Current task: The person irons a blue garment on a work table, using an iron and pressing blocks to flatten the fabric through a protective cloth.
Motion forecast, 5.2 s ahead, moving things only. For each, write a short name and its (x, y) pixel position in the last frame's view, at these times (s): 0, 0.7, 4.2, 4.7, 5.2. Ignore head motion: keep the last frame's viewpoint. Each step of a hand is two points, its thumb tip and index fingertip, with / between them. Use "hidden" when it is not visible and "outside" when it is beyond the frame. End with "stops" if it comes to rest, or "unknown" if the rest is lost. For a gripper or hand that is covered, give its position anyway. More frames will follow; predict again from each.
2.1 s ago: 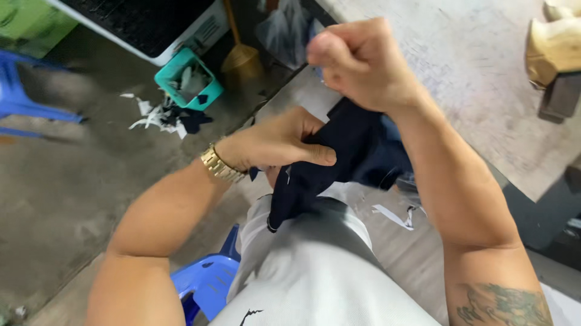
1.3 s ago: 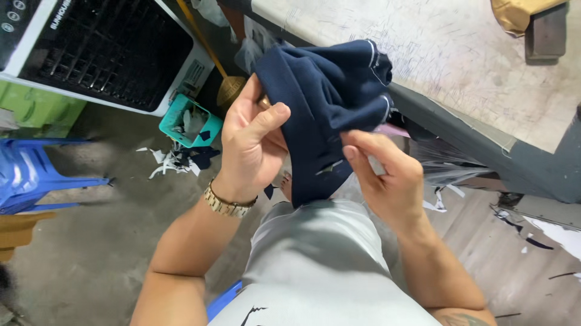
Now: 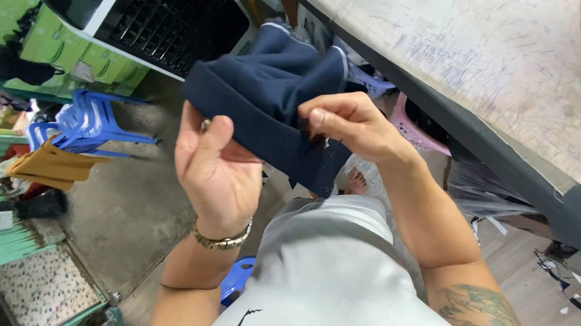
navy blue jacket: (268, 104) (218, 87) hidden hidden hidden
padded grey sleeve board: hidden hidden (540, 27) (530, 37) (530, 10)
left hand: (227, 120)/(214, 81) (105, 66)/(97, 31) unknown
right hand: (314, 118)/(301, 115) (285, 139)/(278, 115) outside outside (395, 22)/(399, 13)

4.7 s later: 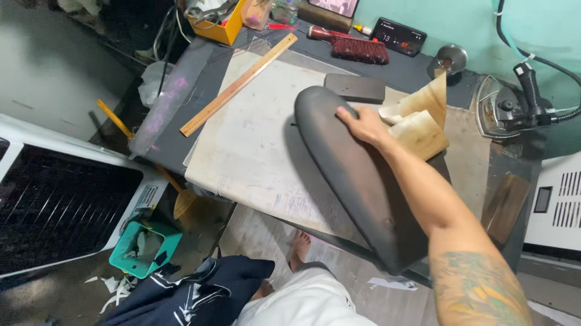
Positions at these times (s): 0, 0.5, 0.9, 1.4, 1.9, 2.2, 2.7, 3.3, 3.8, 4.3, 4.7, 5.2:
navy blue jacket: hidden hidden outside (289, 308) (274, 298) outside (161, 286) (290, 197) (315, 183) (324, 188) (319, 189) (298, 181)
padded grey sleeve board: (359, 177) (350, 160) (350, 160) (350, 160) (350, 160) (350, 160) (350, 160) (350, 160) (350, 160) (350, 160) (355, 160) (354, 145)
right hand: (337, 106)/(344, 116) (259, 222)/(261, 208) (281, 305)/(276, 294) (289, 325)/(296, 318) outside outside outside (444, 271)/(462, 293) (458, 248)/(460, 250) (443, 210)/(450, 208) (431, 210)/(439, 205) (433, 247)/(434, 247)

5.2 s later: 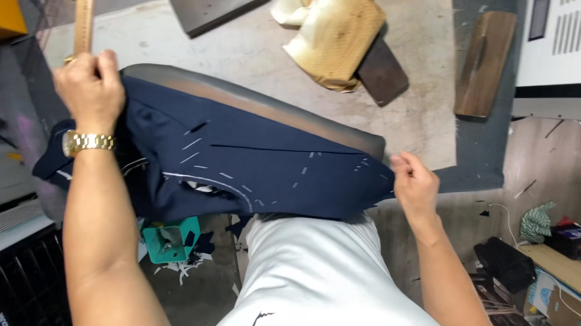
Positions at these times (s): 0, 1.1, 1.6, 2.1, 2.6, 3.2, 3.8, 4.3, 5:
navy blue jacket: (222, 158) (189, 149) (193, 153) (185, 160) (185, 160) (185, 160) (178, 162) (176, 157) (181, 162)
scorched tan pressing cloth: (331, 38) (331, 38) (325, 43) (377, 56) (398, 226) (369, 187) (358, 155) (354, 156) (355, 150)
left hand: (107, 52)/(101, 81) (267, 149)/(272, 145) (296, 156)/(302, 148) (388, 77)/(373, 60) (379, 225)/(394, 199) (298, 180)/(303, 172) (289, 148)/(292, 132) (277, 150)/(274, 136) (297, 130)/(283, 110)
right hand: (397, 158)/(400, 154) (376, 96)/(378, 88) (348, 15)/(354, 14) (417, 44)/(423, 48) (458, 236)/(449, 209) (378, 150)/(377, 146) (304, 185)/(307, 156) (312, 174)/(312, 153) (321, 170)/(318, 150)

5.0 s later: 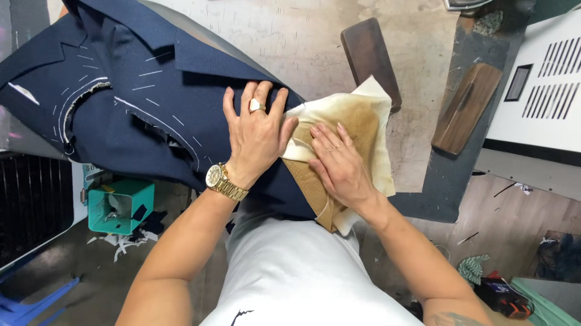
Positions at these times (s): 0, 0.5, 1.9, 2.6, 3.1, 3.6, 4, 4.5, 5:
navy blue jacket: (168, 113) (178, 97) (151, 112) (150, 105) (153, 103) (156, 98) (145, 102) (144, 105) (135, 103)
scorched tan pressing cloth: (340, 154) (327, 162) stops
dark brown wooden pressing block: (370, 62) (370, 62) (370, 62) (370, 62) (370, 62) (365, 23) (325, 140) (322, 139) (327, 151)
steam iron with hose: (470, 4) (470, 4) (348, 162) (346, 152) (440, 52) (453, 33) stops
left hand: (294, 116)/(286, 92) (289, 110)/(293, 105) (275, 119)/(286, 105) (271, 117)/(283, 92) (269, 115)/(280, 85) (270, 117)/(280, 88) (265, 120)/(277, 87) (264, 121)/(276, 85) (265, 118)/(275, 81)
right hand: (307, 160)/(310, 140) (446, 8)/outside (346, 163)/(378, 158) (334, 165)/(369, 152) (440, 22)/(459, 42) (345, 46)/(362, 10) (298, 156)/(300, 135) (289, 151)/(294, 131) (296, 157)/(302, 138)

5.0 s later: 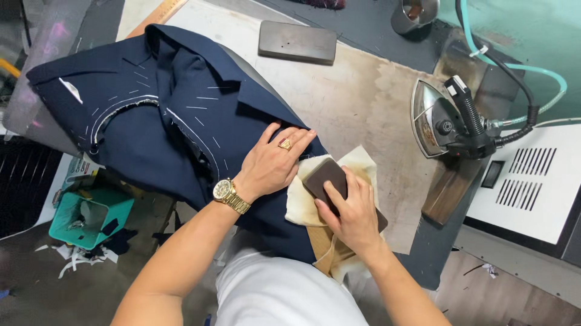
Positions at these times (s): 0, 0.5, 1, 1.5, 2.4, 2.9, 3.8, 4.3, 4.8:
navy blue jacket: (195, 122) (205, 117) (226, 122) (240, 133) (267, 143) (225, 133) (207, 121) (207, 104) (239, 122)
scorched tan pressing cloth: (329, 213) (329, 213) (329, 213) (378, 226) (408, 222) stops
dark brown wooden pressing block: (344, 197) (347, 204) (379, 157) (386, 154) stops
left hand: (297, 157)/(315, 130) (297, 157)/(316, 131) (297, 155)/(318, 133) (297, 154)/(319, 135) (244, 129)/(253, 121) (197, 27)/(199, 29) (199, 37)/(193, 43) (202, 18)/(189, 13) (235, 52)/(241, 44)
right hand: (318, 196)/(326, 181) (318, 205)/(326, 190) (359, 162)/(368, 149) (429, 221)/(427, 217) (333, 229)/(341, 220) (359, 218)/(364, 213) (176, 149)/(185, 144) (329, 178)/(337, 177) (371, 235)/(365, 238)

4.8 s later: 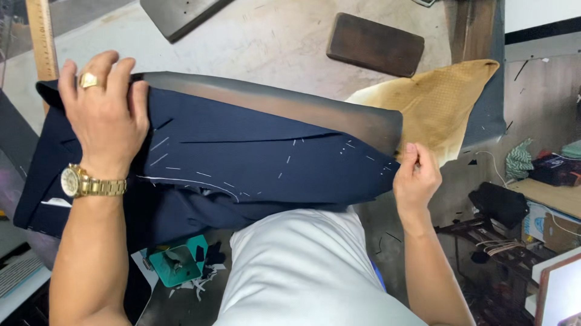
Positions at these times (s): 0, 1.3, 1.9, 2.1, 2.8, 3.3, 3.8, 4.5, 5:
navy blue jacket: (209, 158) (232, 176) (207, 163) (201, 168) (189, 178) (209, 171) (224, 171) (235, 183) hidden
dark brown wooden pressing block: (375, 45) (384, 85) (378, 152) (377, 151) (375, 155) stops
steam iron with hose: outside outside outside outside outside outside outside (353, 94) (348, 105)
left hand: (140, 81)/(137, 67) (314, 178)/(318, 168) (232, 140)/(211, 116) (195, 140)/(176, 121) (184, 130)/(167, 108) (174, 136)/(155, 115) (185, 142)/(170, 122) (177, 136)/(187, 159) unknown
right hand: (412, 147)/(407, 153) (373, 120)/(377, 95) (365, 179)/(367, 161) (362, 181)/(365, 160) (377, 123)/(378, 106) outside outside (376, 101)/(381, 71) (367, 116)/(386, 84)

